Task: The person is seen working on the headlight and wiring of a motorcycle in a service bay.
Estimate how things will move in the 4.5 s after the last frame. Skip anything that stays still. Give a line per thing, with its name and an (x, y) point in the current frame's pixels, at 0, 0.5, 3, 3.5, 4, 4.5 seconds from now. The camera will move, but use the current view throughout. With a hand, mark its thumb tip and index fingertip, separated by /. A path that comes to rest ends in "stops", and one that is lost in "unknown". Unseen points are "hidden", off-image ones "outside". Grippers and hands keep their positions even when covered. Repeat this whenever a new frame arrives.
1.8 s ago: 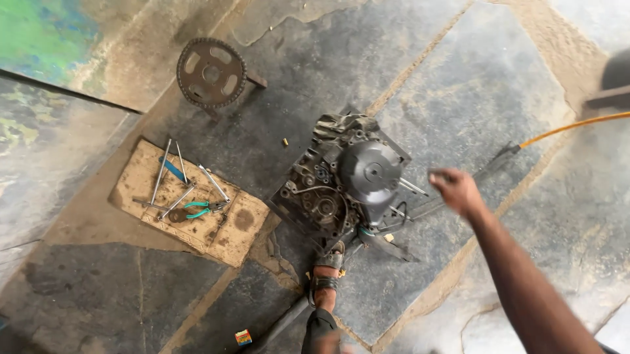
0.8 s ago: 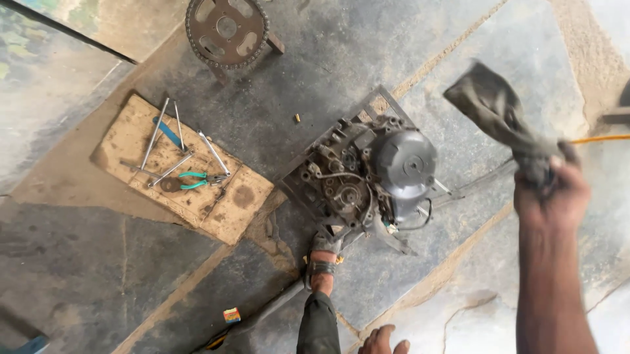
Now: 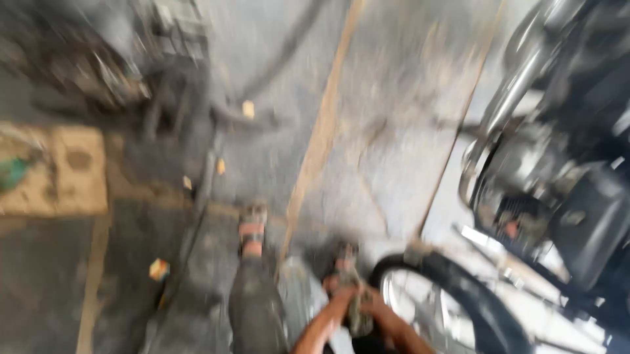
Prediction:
dirty grey-green rag: (358, 310) (270, 303) outside outside outside outside
left hand: (363, 273)/(359, 271) (275, 328)/(277, 295) outside/(619, 142) outside outside outside
right hand: (359, 297)/(354, 280) (292, 337)/(280, 308) outside outside outside outside

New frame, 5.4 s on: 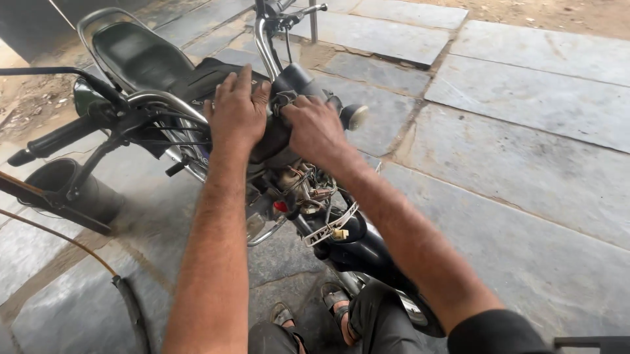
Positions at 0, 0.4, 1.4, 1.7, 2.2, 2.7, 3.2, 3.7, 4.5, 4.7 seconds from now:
dirty grey-green rag: (285, 104) (321, 51) (300, 122) (306, 130) (326, 103) (267, 158) (266, 160) (264, 161) (275, 156) (306, 130)
left hand: (273, 82)/(252, 64) (267, 85)/(247, 68) (267, 89)/(249, 70) (265, 90)/(247, 70) (264, 89)/(247, 70) (265, 90)/(250, 74) (263, 91)/(253, 78) (265, 95)/(256, 85) (262, 95)/(252, 83) (259, 95)/(252, 83)
right hand: (301, 123)/(291, 116) (322, 64)/(311, 66) (314, 141)/(300, 139) (314, 134)/(295, 142) (326, 123)/(322, 127) (292, 168)/(272, 167) (218, 189)/(215, 179) (250, 207)/(241, 194) (294, 147)/(267, 149) (309, 124)/(295, 124)

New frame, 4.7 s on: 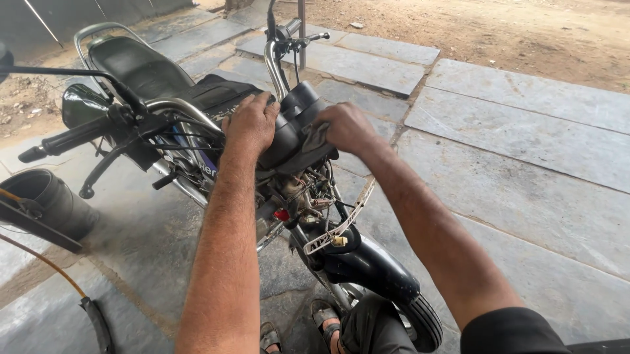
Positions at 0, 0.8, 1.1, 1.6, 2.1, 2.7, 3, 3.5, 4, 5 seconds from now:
dirty grey-green rag: (317, 137) (321, 146) (307, 151) (286, 161) (322, 119) (335, 107) (332, 117) (342, 115) (307, 166) (319, 201)
left hand: (277, 103)/(267, 94) (272, 100)/(265, 92) (192, 109)/(184, 92) (107, 146)/(72, 134) (122, 142)/(81, 135) (315, 107)/(294, 87) (309, 106)/(293, 89) (311, 105)/(297, 86) (311, 100)/(299, 81) (319, 97)/(311, 80)
right hand: (320, 131)/(307, 131) (334, 143)/(312, 146) (276, 172)/(267, 162) (243, 219)/(245, 168) (320, 117)/(320, 118) (329, 133)/(335, 111) (338, 129)/(338, 126) (349, 115)/(348, 113) (322, 169)/(318, 163) (335, 206)/(325, 195)

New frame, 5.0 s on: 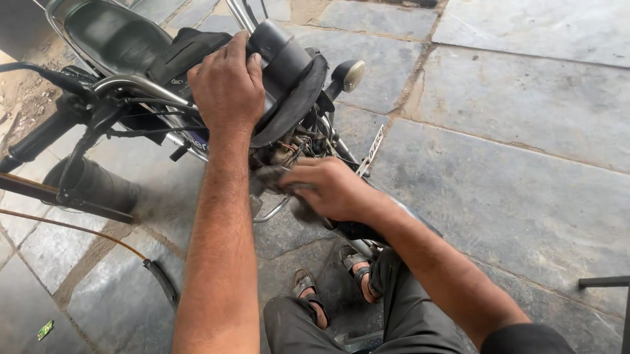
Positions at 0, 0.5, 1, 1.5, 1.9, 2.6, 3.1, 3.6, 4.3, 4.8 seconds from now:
dirty grey-green rag: (281, 187) (329, 157) (332, 201) (341, 210) (317, 128) (340, 197) (336, 201) (334, 210) stops
left hand: (259, 55)/(244, 34) (260, 52)/(247, 35) (264, 55)/(249, 39) (263, 56)/(244, 38) (267, 55)/(245, 36) (273, 61)/(248, 40) (271, 61)/(246, 41) (271, 62)/(246, 41) (266, 66)/(241, 45) (264, 65)/(239, 45)
right hand: (301, 188)/(287, 178) (320, 125)/(319, 101) (311, 148)/(294, 139) (312, 163)/(296, 152) (306, 129)/(303, 113) (297, 128)/(290, 124) (299, 133)/(291, 129) (297, 145)/(285, 143) (293, 151)/(279, 151) (297, 153)/(287, 145)

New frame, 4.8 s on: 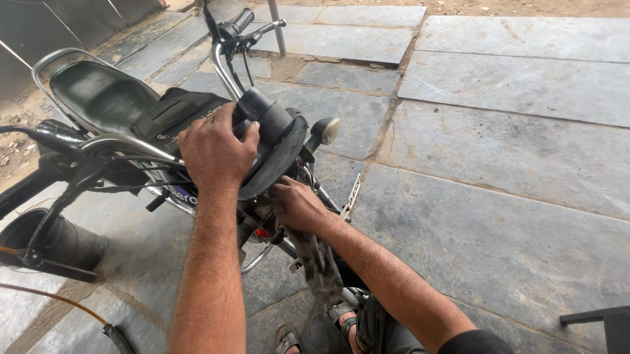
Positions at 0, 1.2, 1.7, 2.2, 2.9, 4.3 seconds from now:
dirty grey-green rag: (317, 261) (320, 263) (330, 256) (331, 241) (337, 230) (349, 225)
left hand: (252, 125)/(230, 108) (261, 119)/(240, 103) (268, 118)/(250, 103) stops
right hand: (282, 201)/(272, 193) (286, 201)/(272, 192) (304, 186)/(293, 171) (333, 187)/(319, 179) (338, 182)/(325, 169) (347, 170)/(345, 151)

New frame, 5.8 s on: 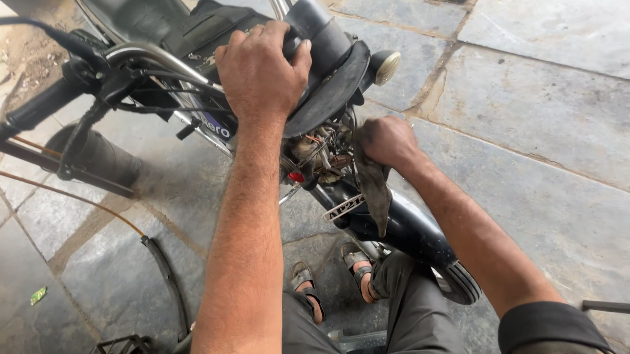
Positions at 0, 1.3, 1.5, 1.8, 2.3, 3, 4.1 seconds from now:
dirty grey-green rag: (374, 182) (310, 200) (318, 198) (321, 196) (319, 199) (359, 197) (370, 204)
left hand: (304, 41)/(283, 30) (310, 40)/(291, 28) (314, 39)/(294, 26) (314, 36)/(294, 25) (314, 37)/(294, 27) (313, 34)/(295, 23) (314, 36)/(291, 39)
right hand: (365, 136)/(370, 132) (291, 161)/(293, 151) (281, 170)/(291, 153) (292, 170)/(301, 157) (305, 168)/(306, 169) (282, 160)/(288, 161) (382, 208)/(384, 204)

